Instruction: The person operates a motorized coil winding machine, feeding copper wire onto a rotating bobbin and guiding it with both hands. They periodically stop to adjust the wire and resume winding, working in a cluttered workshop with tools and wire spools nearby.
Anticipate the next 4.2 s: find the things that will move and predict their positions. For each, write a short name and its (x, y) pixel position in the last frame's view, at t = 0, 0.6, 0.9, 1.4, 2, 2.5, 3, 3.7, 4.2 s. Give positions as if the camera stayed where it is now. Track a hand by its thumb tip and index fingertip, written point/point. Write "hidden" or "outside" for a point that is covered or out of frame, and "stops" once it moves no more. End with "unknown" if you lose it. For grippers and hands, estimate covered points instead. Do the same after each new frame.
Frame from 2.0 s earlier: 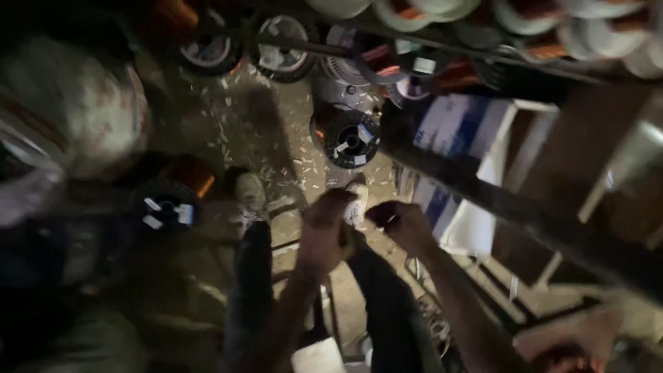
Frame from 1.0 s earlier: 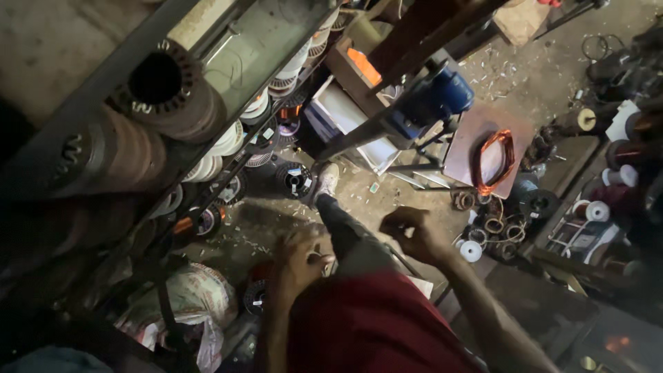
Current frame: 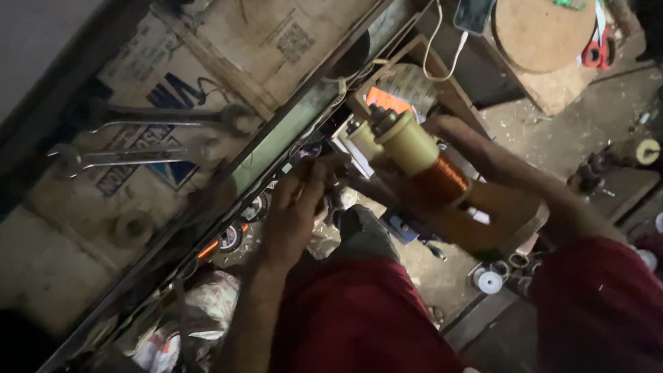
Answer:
wooden winding former with bobbins and copper coil: (445, 189) (432, 188) (432, 188) (432, 188) (432, 188) (441, 198) (450, 194) (414, 192) (416, 192)
thin copper feed wire: hidden hidden hidden (356, 202) (440, 300) (545, 244) (498, 170) (465, 140) (469, 143)
left hand: (319, 167)/(339, 170) (301, 182)/(310, 192) (277, 197)/(282, 198) (312, 202)/(321, 201) (421, 307)/(431, 296) (449, 148)/(483, 135) (444, 148)/(475, 137) (439, 144)/(464, 132) (446, 142)/(468, 129)
right hand: (423, 166)/(406, 141) (504, 65)/(501, 75) (656, 84)/(642, 99) (413, 301)/(413, 284) (457, 324)/(454, 310) outside outside (468, 158)/(513, 168) (466, 157)/(515, 170)

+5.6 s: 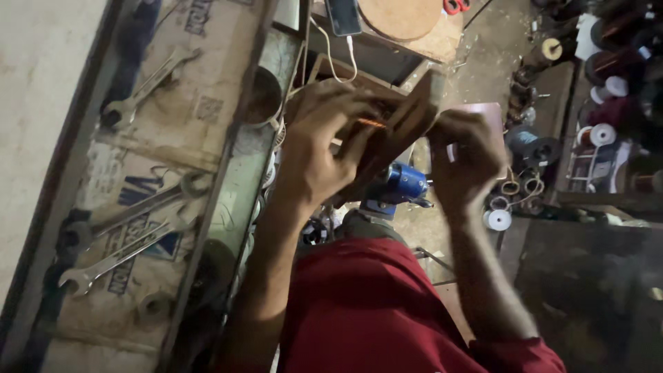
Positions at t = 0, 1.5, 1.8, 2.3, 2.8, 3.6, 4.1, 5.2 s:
wooden winding former with bobbins and copper coil: (381, 143) (417, 170) (419, 173) (417, 176) (442, 165) (408, 157) (375, 164) (350, 151)
winding machine crank handle: (423, 202) (423, 202) (423, 202) (423, 202) (423, 202) (423, 202) (423, 202) (402, 206)
thin copper feed wire: (371, 122) (344, 222) (358, 219) (345, 221) (373, 193) hidden hidden hidden
left hand: (378, 127)/(374, 108) (330, 236)/(336, 233) (335, 232)/(336, 232) (339, 245)/(346, 216) (345, 202)/(340, 193) (433, 204)/(438, 189) (371, 216)/(313, 204) (281, 288)/(289, 286)
right hand: (433, 123)/(435, 123) (411, 230)/(418, 211) (412, 230)/(421, 210) (410, 231)/(421, 211) (425, 231)/(429, 206) (470, 157)/(476, 137) (439, 158)/(436, 143) (387, 209)/(416, 192)

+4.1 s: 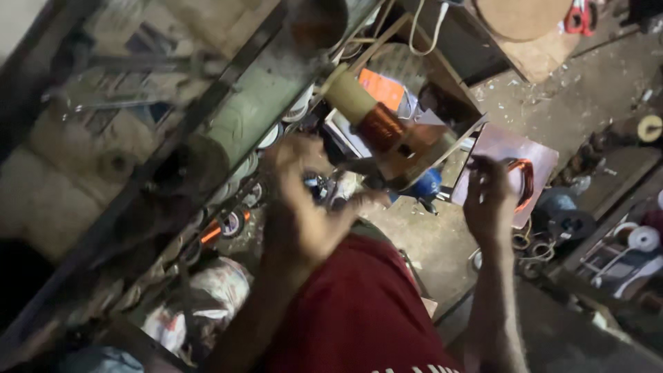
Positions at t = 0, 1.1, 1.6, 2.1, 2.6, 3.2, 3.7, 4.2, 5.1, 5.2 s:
wooden winding former with bobbins and copper coil: (399, 143) (383, 122) (347, 158) (362, 133) (383, 118) (376, 133) (336, 139) (364, 137) (335, 139) (347, 124)
winding machine crank handle: (445, 197) (405, 206) (419, 215) (475, 182) (417, 207) (470, 178) (440, 220) (417, 212) (450, 222) (469, 191)
left hand: (368, 195)/(314, 151) (258, 220)/(266, 223) (257, 216)/(259, 231) (271, 208)/(274, 212) (263, 215)/(260, 228) (272, 218)/(274, 223) (268, 215)/(269, 223) (263, 228)/(267, 234) (260, 219)/(252, 234) (260, 217)/(252, 232)
right hand: (469, 177)/(474, 159) (392, 201)/(427, 199) (414, 213)/(427, 217) (514, 136)/(499, 159) (426, 200)/(420, 199) (509, 141)/(509, 150) (482, 228)/(477, 227) (428, 207)/(425, 207) (509, 221)/(494, 223) (538, 182)/(527, 175)

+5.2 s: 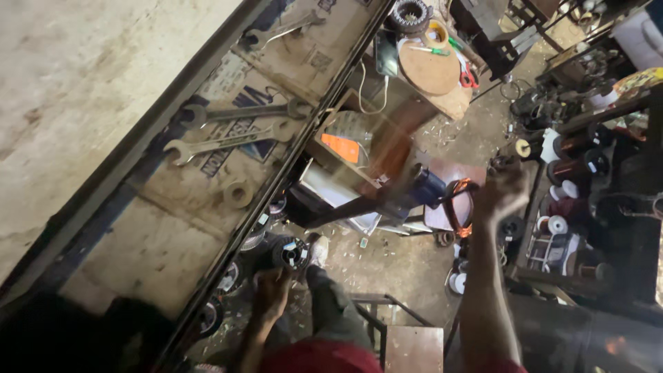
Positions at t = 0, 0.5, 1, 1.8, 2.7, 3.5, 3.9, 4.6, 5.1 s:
wooden winding former with bobbins and copper coil: (396, 143) (394, 159) (402, 144) (395, 151) (398, 147) (391, 150) (396, 150) (395, 146) (392, 155)
winding machine crank handle: (466, 192) (441, 223) (425, 217) (440, 227) (461, 180) (432, 206) (461, 205) (463, 199) (433, 230)
left hand: (290, 267)/(281, 287) (288, 267)/(290, 281) (291, 266)/(289, 285) (298, 256)/(290, 275) (297, 257)/(296, 267) (298, 256)/(292, 270) (301, 252)/(298, 266) (298, 255)/(295, 265) (299, 255)/(297, 270)
right hand: (512, 170)/(501, 169) (471, 223)/(466, 219) (428, 212)/(429, 213) (475, 218)/(464, 220) (488, 154)/(478, 162) (433, 185)/(436, 193) (511, 182)/(497, 184) (511, 171)/(500, 187) (455, 225)/(449, 227)

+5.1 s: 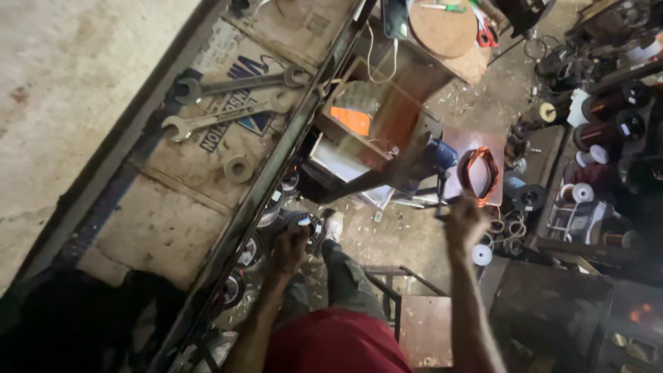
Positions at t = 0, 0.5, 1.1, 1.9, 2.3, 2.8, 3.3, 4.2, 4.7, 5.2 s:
wooden winding former with bobbins and copper coil: (399, 122) (394, 118) (409, 107) (412, 105) (392, 121) (387, 135) (406, 113) (409, 110) (412, 102) (412, 102)
winding machine crank handle: (441, 199) (445, 173) (469, 146) (469, 166) (446, 153) (429, 182) (442, 176) stops
left hand: (307, 228)/(306, 243) (306, 225)/(303, 236) (309, 224)/(304, 242) (310, 221)/(306, 232) (308, 220)/(310, 218) (336, 173)/(327, 192) (321, 221)/(318, 226) (323, 65)/(316, 61) (323, 75)/(316, 71) (323, 82)/(316, 76)
right hand: (465, 193)/(460, 195) (431, 164)/(449, 157) (476, 154)/(480, 147) (486, 158)/(488, 150) (444, 162)/(450, 148) (420, 184)/(430, 185) (476, 109)/(473, 100) (484, 67)/(459, 68) (345, 54)/(341, 43) (334, 68)/(336, 62)

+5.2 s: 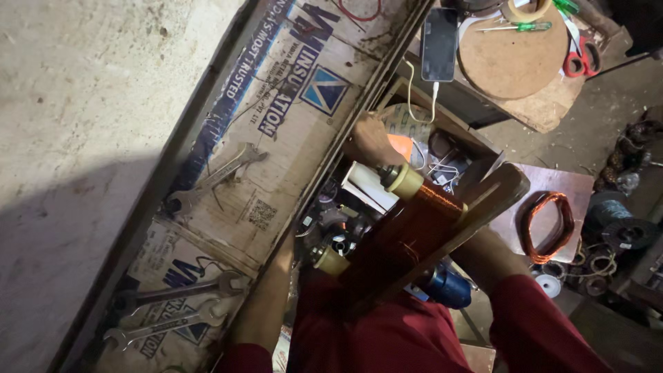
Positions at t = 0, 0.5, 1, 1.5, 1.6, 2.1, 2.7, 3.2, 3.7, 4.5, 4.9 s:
wooden winding former with bobbins and copper coil: (414, 240) (414, 240) (414, 240) (414, 240) (414, 240) (414, 240) (414, 240) (404, 255) (406, 244) (398, 254) (395, 253)
short piece of tie wire: hidden hidden hidden outside outside outside (494, 366) (473, 334) (446, 300) (397, 252) (391, 239)
left hand: (323, 175)/(317, 166) (329, 165)/(323, 155) (350, 209)/(348, 200) outside/(512, 358) outside/(507, 363) (340, 239)/(345, 232) (309, 154)/(293, 141) (394, 259)/(396, 223) (376, 243)/(393, 229) (386, 249)/(395, 240) (383, 238)/(385, 232)
right hand: (347, 140)/(349, 132) (424, 128)/(426, 127) (561, 270)/(557, 268) outside/(535, 372) outside outside (476, 349)/(481, 348) (455, 320)/(460, 321) (437, 290)/(443, 293) (405, 254)/(414, 251) (387, 264)/(399, 249)

